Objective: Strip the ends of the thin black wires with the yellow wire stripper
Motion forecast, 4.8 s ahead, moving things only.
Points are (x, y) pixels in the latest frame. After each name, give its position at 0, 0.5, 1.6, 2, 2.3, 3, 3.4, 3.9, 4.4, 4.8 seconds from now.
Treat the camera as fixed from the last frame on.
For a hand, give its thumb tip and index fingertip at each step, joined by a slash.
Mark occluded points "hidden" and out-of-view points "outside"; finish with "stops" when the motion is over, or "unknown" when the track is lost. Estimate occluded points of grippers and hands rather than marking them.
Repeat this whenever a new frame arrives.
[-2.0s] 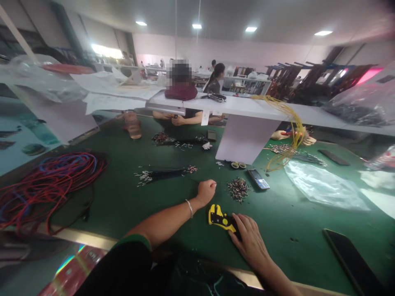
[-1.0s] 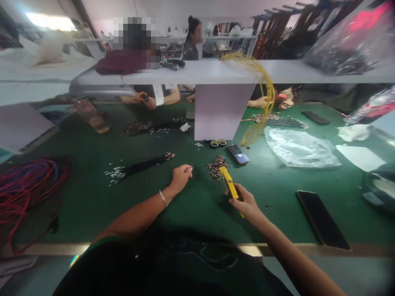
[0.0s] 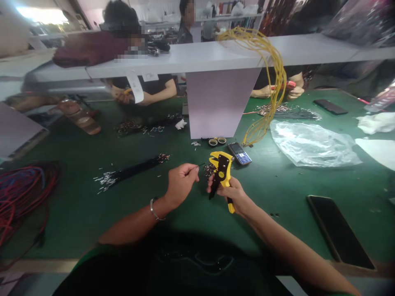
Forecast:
yellow and black wire stripper: (222, 175) (221, 176) (209, 185) (211, 182) (211, 181) (212, 181) (212, 181) (213, 175) (220, 176) (222, 174)
thin black wire: (199, 166) (200, 170) hidden hidden hidden hidden hidden (207, 175) (208, 175) (201, 165)
left hand: (197, 169)/(199, 174) (198, 171)/(202, 176) (208, 177)/(203, 182) (209, 180)/(204, 185) (208, 184)/(204, 188) (211, 184)/(208, 187) (213, 184)/(208, 187) (210, 178)/(209, 180) (207, 176)/(206, 177) (201, 167)/(201, 167)
right hand: (219, 193)/(212, 180) (217, 192)/(211, 181) (215, 199)/(210, 181) (216, 195)/(213, 178) (216, 195)/(214, 179) (216, 193)/(214, 186) (216, 192)/(215, 189) (214, 188)/(214, 188) (212, 186)/(215, 185) (219, 189)/(215, 183)

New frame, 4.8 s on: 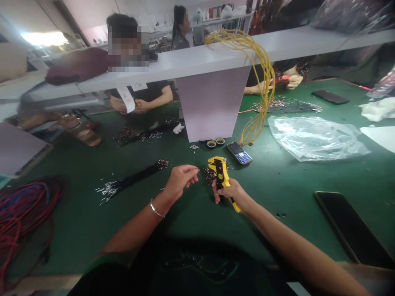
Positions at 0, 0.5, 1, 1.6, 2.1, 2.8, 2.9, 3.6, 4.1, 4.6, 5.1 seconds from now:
yellow and black wire stripper: (222, 177) (219, 179) (219, 183) (219, 190) (218, 193) (216, 195) (219, 195) (218, 196) (217, 197) (216, 195) (223, 190)
thin black wire: (199, 169) (196, 169) (192, 170) (196, 178) (198, 183) stops
left hand: (199, 171)/(199, 171) (196, 169)/(197, 170) (192, 171)/(193, 171) (194, 178)/(196, 179) (197, 183)/(198, 183) (198, 185)/(200, 185) (198, 185)/(200, 186) (198, 186)/(199, 186) (198, 185)/(198, 186) (196, 185)/(197, 187) (192, 184)/(194, 187)
right hand: (219, 192)/(215, 186) (215, 195)/(210, 184) (215, 199)/(209, 187) (218, 209)/(208, 197) (216, 213)/(207, 202) (215, 214)/(210, 209) (215, 214)/(211, 209) (213, 214)/(213, 211) (212, 213)/(215, 211) (214, 212)/(216, 208) (219, 205)/(220, 201)

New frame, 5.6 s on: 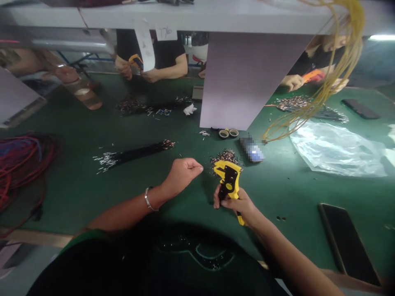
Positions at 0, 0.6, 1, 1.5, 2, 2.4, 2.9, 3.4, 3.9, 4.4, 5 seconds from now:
yellow and black wire stripper: (230, 186) (227, 190) (226, 192) (226, 193) (226, 194) (224, 196) (223, 196) (231, 195) (225, 199) (219, 199) (217, 198)
thin black wire: (203, 169) (205, 174) (206, 175) (204, 176) (205, 175) (204, 176) (204, 179) (194, 161) (195, 164) (183, 152) (197, 164)
left hand: (201, 169)/(201, 171) (205, 173)/(206, 174) (206, 176)/(207, 176) (204, 177)/(206, 177) (204, 178)/(206, 177) (203, 177)/(204, 177) (202, 180)/(203, 184) (194, 163)/(197, 166) (194, 161)/(199, 162) (190, 165)/(194, 169) (198, 189)/(198, 191)
right hand: (221, 204)/(217, 195) (222, 211)/(216, 202) (222, 212)/(216, 204) (220, 213)/(217, 208) (219, 212)/(218, 209) (216, 212)/(217, 207) (226, 214)/(225, 211) (229, 213)/(227, 209) (225, 218)/(221, 214) (221, 219)/(218, 215) (221, 217)/(219, 214)

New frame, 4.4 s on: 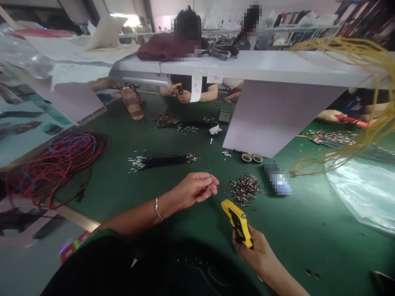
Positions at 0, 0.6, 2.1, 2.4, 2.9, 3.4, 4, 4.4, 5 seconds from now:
yellow and black wire stripper: (239, 225) (236, 223) (242, 221) (239, 221) (243, 222) (246, 224) (308, 221) (256, 219) (245, 213)
thin black wire: (210, 169) (220, 182) (212, 187) (208, 189) (207, 195) (205, 199) (208, 193) (201, 183) (198, 200)
left hand: (215, 182)/(218, 186) (219, 208)/(218, 210) (216, 202)/(215, 204) (217, 202)/(215, 205) (217, 202)/(215, 207) (218, 204)/(215, 209) (215, 196)/(213, 200) (217, 193)/(213, 196) (214, 192)/(219, 192)
right hand: (239, 248)/(235, 242) (239, 246)/(237, 242) (240, 248)/(237, 240) (242, 247)/(238, 238) (250, 256)/(243, 243) (255, 259)/(246, 245) (296, 246)/(287, 229) (254, 244)/(245, 227) (247, 248)/(232, 229)

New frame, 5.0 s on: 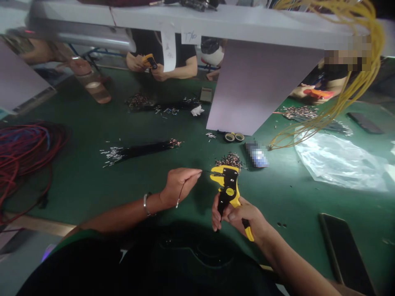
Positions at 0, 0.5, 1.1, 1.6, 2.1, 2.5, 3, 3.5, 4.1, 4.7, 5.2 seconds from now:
yellow and black wire stripper: (230, 191) (225, 192) (225, 193) (226, 195) (225, 194) (224, 196) (226, 196) (227, 197) (229, 198) (230, 193) (201, 204)
thin black wire: (183, 186) (183, 190) (184, 193) (184, 195) (185, 195) (186, 198) (188, 201) (188, 199) (189, 199) (179, 172) (178, 169)
left hand: (199, 175)/(204, 174) (202, 179)/(206, 178) (202, 180)/(207, 180) (201, 180)/(206, 179) (201, 179)/(205, 178) (201, 180)/(206, 179) (201, 181)/(206, 181) (202, 180)/(207, 181) (202, 182)/(206, 185) (195, 170)/(197, 173) (196, 169)/(197, 173)
right hand: (233, 221)/(219, 207) (226, 221)/(214, 208) (222, 218)/(218, 212) (224, 222)/(215, 211) (224, 223)/(213, 211) (222, 222)/(213, 212) (223, 221)/(217, 214) (222, 221)/(221, 216) (227, 226)/(223, 219) (230, 214)/(225, 207) (210, 210)/(211, 204)

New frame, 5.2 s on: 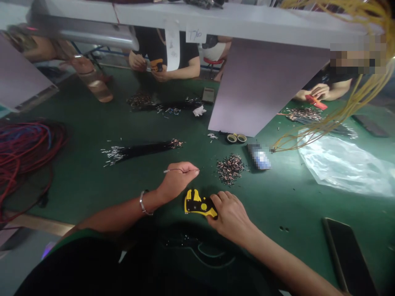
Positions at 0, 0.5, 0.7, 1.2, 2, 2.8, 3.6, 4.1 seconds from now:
yellow and black wire stripper: (202, 206) (206, 210) (206, 210) (206, 210) (206, 210) (204, 209) (247, 184) (232, 184)
thin black wire: (180, 170) (192, 197) (195, 204) (198, 208) (192, 187) (182, 168) (184, 170) (186, 166)
left hand: (197, 171)/(199, 175) (199, 176)/(200, 183) (201, 180)/(200, 187) (202, 185)/(201, 193) (204, 185)/(205, 192) (203, 172)/(199, 176) (206, 174)/(206, 176) (210, 174)/(207, 177)
right hand: (212, 213)/(213, 206) (215, 203)/(209, 192) (217, 188)/(210, 177) (214, 184)/(208, 183) (237, 169)/(231, 169) (215, 222)/(212, 202) (245, 207)/(233, 185) (225, 207)/(220, 186)

